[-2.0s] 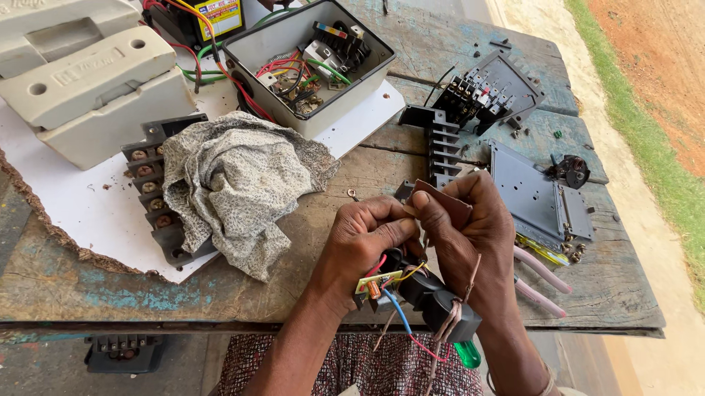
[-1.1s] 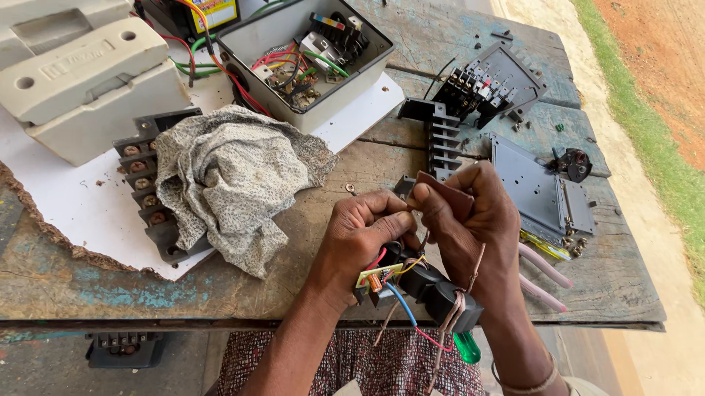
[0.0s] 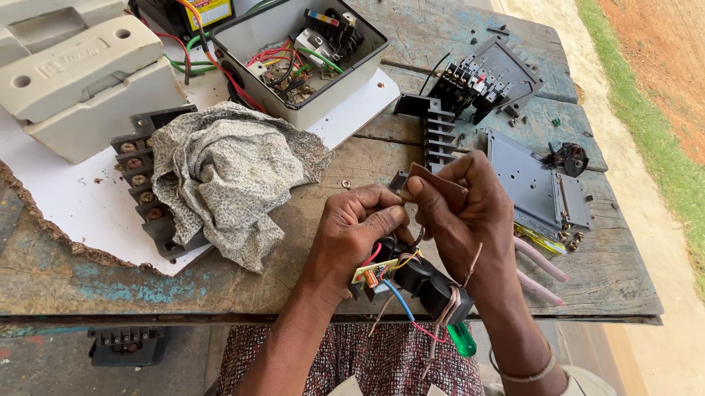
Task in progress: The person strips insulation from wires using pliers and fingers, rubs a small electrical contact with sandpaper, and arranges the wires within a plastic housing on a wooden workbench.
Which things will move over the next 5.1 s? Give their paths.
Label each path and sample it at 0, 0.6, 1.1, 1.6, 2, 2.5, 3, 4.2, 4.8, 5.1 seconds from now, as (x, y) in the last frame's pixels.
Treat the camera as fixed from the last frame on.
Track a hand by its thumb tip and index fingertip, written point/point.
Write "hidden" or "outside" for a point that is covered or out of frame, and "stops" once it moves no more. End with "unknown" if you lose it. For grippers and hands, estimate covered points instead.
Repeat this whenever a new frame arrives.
folded reddish-brown sandpaper: (438, 187) (431, 179) (426, 165) (432, 183) (430, 171) (438, 183) (448, 156) (422, 180) stops
black coil assembly with circuit board and wires: (419, 282) (418, 279) (416, 278) (403, 278) (412, 284) (415, 283) (407, 284) (368, 288) stops
left hand: (403, 211)/(411, 214) (402, 209)/(408, 211) (398, 211)/(405, 218) (392, 206)/(404, 208) (400, 213)/(411, 217) (402, 210)/(412, 210) (399, 210)/(405, 220) (382, 219)/(403, 218) (376, 212)/(399, 229) (380, 210)/(400, 225)
right hand: (415, 183)/(435, 186) (409, 174)/(429, 179) (403, 159)/(427, 163) (411, 176)/(427, 183) (410, 163)/(425, 173) (419, 173)/(430, 185) (427, 147)/(437, 163) (411, 180)/(424, 184) (406, 183)/(414, 194) (412, 186)/(420, 195)

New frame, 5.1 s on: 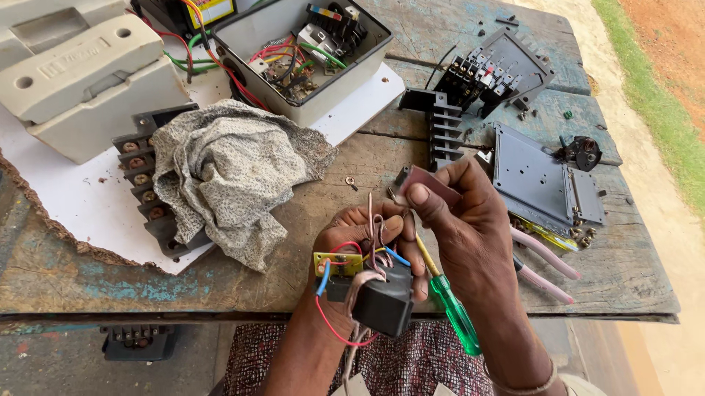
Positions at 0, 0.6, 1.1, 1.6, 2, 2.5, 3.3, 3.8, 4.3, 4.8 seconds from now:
folded reddish-brown sandpaper: (430, 187) (429, 193) (427, 197) (427, 181) (462, 219) (448, 204) (439, 201) (451, 212) (439, 193) (441, 206)
black coil assembly with circuit board and wires: (373, 293) (375, 295) (373, 299) (372, 297) (365, 299) (382, 308) (405, 313) (424, 322) (416, 309) (422, 315)
left hand: (389, 216)/(410, 231) (387, 225)/(407, 240) (388, 221)/(407, 235) (385, 221)/(403, 236) (386, 224)/(406, 236) (396, 230)/(409, 230) (402, 236)/(419, 238) (415, 240)/(430, 242) (411, 232)/(423, 232) (412, 235)/(426, 232)
right hand: (421, 193)/(430, 201) (416, 193)/(429, 200) (415, 196)/(427, 205) (418, 187)/(428, 191) (456, 219)/(466, 210) (439, 209)/(434, 192) (427, 203)/(437, 214) (435, 202)/(446, 220) (430, 190)/(446, 201) (434, 202)/(448, 215)

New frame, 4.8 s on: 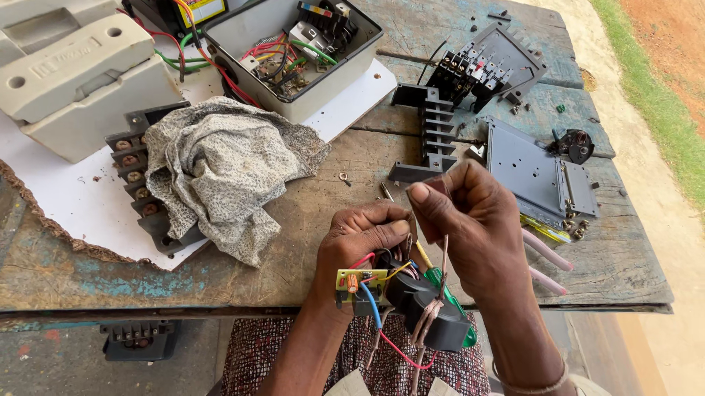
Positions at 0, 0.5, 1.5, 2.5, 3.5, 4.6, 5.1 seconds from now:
folded reddish-brown sandpaper: (427, 194) (426, 200) (459, 195) (416, 178) (422, 190) stops
black coil assembly with circuit board and wires: (411, 301) (403, 295) (346, 289) (345, 288) (346, 293) (353, 295) (354, 300)
left hand: (400, 223)/(414, 220) (398, 224)/(420, 219) (371, 216)/(393, 228) (368, 215)/(392, 234) (371, 218)/(392, 238) (376, 223)/(396, 240) (380, 223)/(396, 241)
right hand: (420, 189)/(436, 202) (414, 197)/(428, 209) (449, 184)/(443, 193) (405, 186)/(417, 191) (403, 195)/(415, 191) (397, 193)/(417, 183) (396, 202)/(415, 191)

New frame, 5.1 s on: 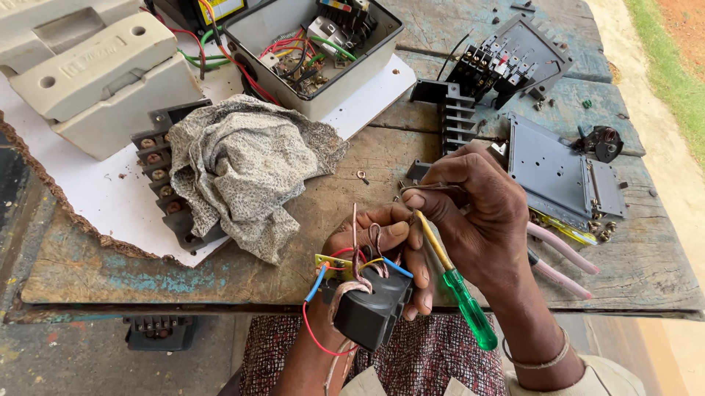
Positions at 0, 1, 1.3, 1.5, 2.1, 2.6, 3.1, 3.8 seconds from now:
folded reddish-brown sandpaper: (438, 190) (457, 202) (451, 197) (449, 183) (508, 203) (541, 217) (510, 222) (467, 216)
black coil assembly with circuit board and wires: (369, 300) (420, 305) (418, 304) (423, 307) (429, 323) (453, 288) (381, 195) (361, 209)
left hand: (396, 222)/(413, 241) (417, 229)/(435, 230) (416, 225)/(432, 223) (418, 229)/(434, 233) (417, 236)/(426, 237) (440, 228)/(453, 201) (440, 238)/(445, 224) (422, 250)/(426, 246)
right hand: (413, 200)/(433, 189) (432, 196)/(452, 206) (428, 193)/(446, 204) (429, 173)/(446, 187) (498, 182)/(508, 197) (554, 208)/(541, 192) (505, 214)/(493, 217) (446, 204)/(466, 225)

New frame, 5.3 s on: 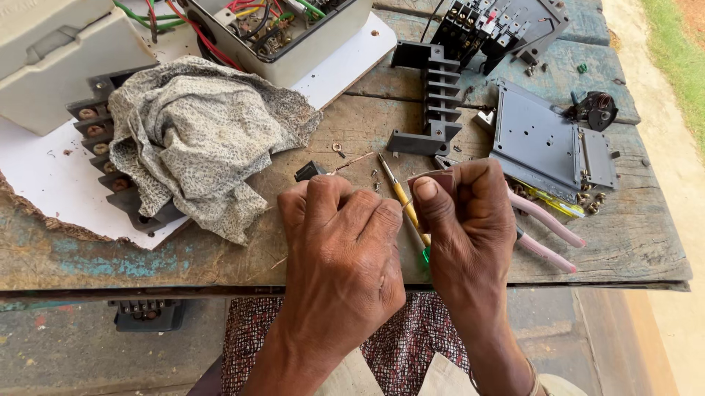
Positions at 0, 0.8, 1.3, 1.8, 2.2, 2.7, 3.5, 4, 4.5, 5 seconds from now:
folded reddish-brown sandpaper: (434, 187) (430, 192) (438, 194) (432, 208) (431, 185) (435, 192) (450, 195) (458, 202) (415, 164) (417, 179)
black coil assembly with circuit board and wires: (315, 178) (308, 180) (309, 188) (303, 186) (306, 178) (312, 184) (312, 191) (341, 190) (380, 253) (372, 261)
left hand: (387, 233)/(396, 213) (382, 229)/(385, 220) (385, 243)/(392, 228) (382, 236)/(390, 221) (389, 233)/(385, 217) (389, 243)/(390, 223) (393, 250)/(398, 240) (369, 227)/(374, 201) (367, 211)/(370, 211) (367, 207)/(369, 204)
right hand: (428, 187)/(442, 195) (416, 185)/(433, 204) (416, 177)/(434, 203) (407, 194)/(424, 211) (424, 183)/(436, 196) (434, 186)/(440, 195) (423, 177)/(444, 201) (462, 194)/(456, 193) (380, 167)/(401, 169) (382, 176)/(402, 192)

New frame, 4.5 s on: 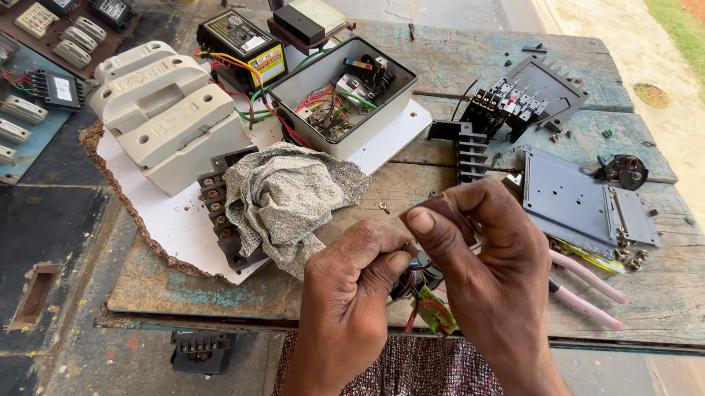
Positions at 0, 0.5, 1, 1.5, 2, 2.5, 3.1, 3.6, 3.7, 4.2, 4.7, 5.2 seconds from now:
folded reddish-brown sandpaper: (444, 218) (446, 228) (461, 247) (462, 229) (538, 195) (451, 242) (455, 244) (444, 229) (449, 239) (448, 239) (445, 224) (518, 219)
black coil assembly with circuit board and wires: (419, 284) (412, 289) (421, 301) (426, 295) (428, 310) (444, 352) (456, 354) (456, 361) (454, 358) (458, 356) stops
left hand: (408, 251)/(410, 251) (408, 248)/(410, 247) (415, 258)/(415, 249) (406, 275)/(416, 257) (405, 260)/(412, 262) (406, 260)/(419, 270) (414, 265)/(425, 261) (417, 269)/(430, 275) (415, 270)/(425, 269) (420, 271)/(430, 275) (423, 272)/(432, 275) (436, 286)/(442, 289)
right hand: (417, 219)/(434, 221) (419, 226)/(435, 238) (431, 230)/(455, 252) (435, 212)/(470, 240) (537, 183)/(544, 195) (447, 244)/(455, 251) (435, 243)/(452, 240) (435, 233)/(444, 233) (432, 238)/(446, 240) (433, 236)/(446, 241) (436, 226)/(445, 231) (528, 217)/(537, 198)

